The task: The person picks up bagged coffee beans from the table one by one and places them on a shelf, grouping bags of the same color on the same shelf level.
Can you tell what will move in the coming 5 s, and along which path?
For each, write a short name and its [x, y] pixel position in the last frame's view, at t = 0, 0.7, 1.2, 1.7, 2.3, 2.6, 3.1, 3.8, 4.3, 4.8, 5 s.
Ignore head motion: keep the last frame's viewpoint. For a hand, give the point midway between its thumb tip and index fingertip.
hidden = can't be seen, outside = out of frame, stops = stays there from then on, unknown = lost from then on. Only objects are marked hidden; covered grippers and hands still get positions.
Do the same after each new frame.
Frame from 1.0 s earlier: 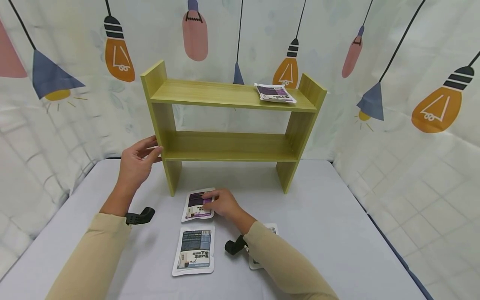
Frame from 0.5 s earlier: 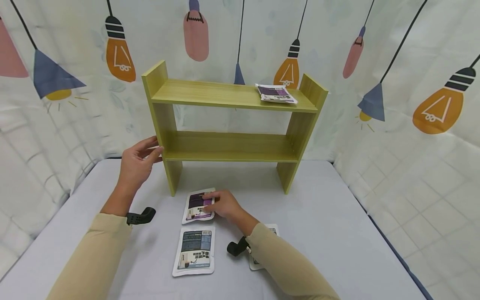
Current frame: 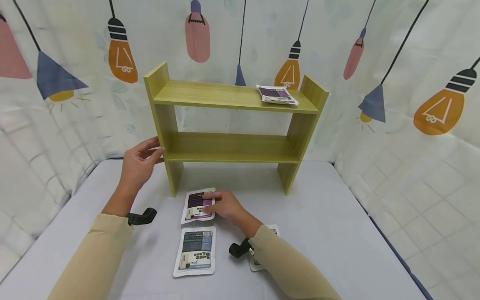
purple and white coffee bag: [198, 206] [199, 206] [201, 203] [203, 202] [207, 196] [210, 190] [209, 182] [209, 169] [207, 161] [206, 149] [206, 143]
right hand: [193, 207] [194, 206] [197, 205] [200, 203] [204, 197] [208, 192] [208, 184] [208, 169] [206, 160] [205, 147] [205, 141]

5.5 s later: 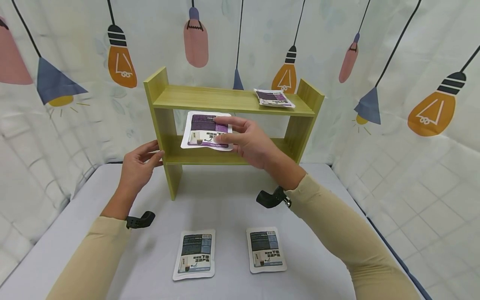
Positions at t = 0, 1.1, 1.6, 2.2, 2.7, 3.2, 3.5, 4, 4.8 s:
purple and white coffee bag: [206, 131] [203, 114] [202, 111] [201, 109] [199, 106] [198, 103] [198, 102] [198, 99] [198, 97]
right hand: [206, 128] [202, 111] [200, 110] [198, 109] [197, 106] [196, 104] [196, 103] [194, 101] [193, 99]

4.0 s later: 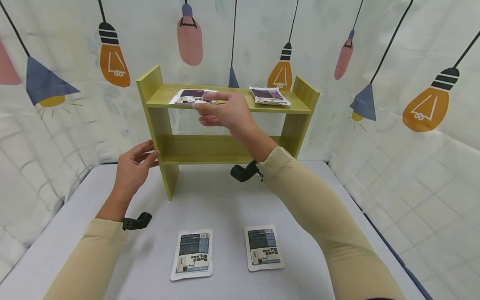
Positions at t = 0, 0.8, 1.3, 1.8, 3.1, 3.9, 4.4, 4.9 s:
right hand: [189, 100] [187, 98] [188, 97] [188, 96] [208, 119] [231, 154] [242, 178] [251, 201]

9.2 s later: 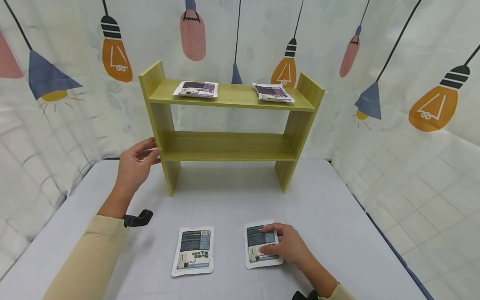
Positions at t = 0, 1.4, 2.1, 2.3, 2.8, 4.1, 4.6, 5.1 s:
teal and white coffee bag: [263, 244] [263, 244] [261, 242] [260, 240] [259, 236] [258, 220] [258, 212] [261, 206]
right hand: [253, 245] [252, 246] [250, 242] [249, 240] [249, 236] [250, 220] [252, 212] [254, 204]

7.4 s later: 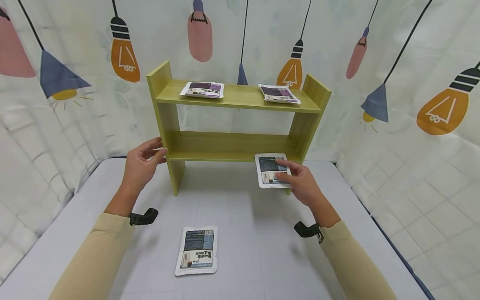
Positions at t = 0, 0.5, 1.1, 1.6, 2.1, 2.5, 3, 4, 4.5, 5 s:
teal and white coffee bag: [273, 171] [274, 169] [274, 166] [274, 164] [273, 162] [273, 159] [273, 157] [272, 154] stops
right hand: [269, 169] [269, 169] [270, 170] [270, 167] [270, 165] [270, 163] [270, 162] [269, 161] stops

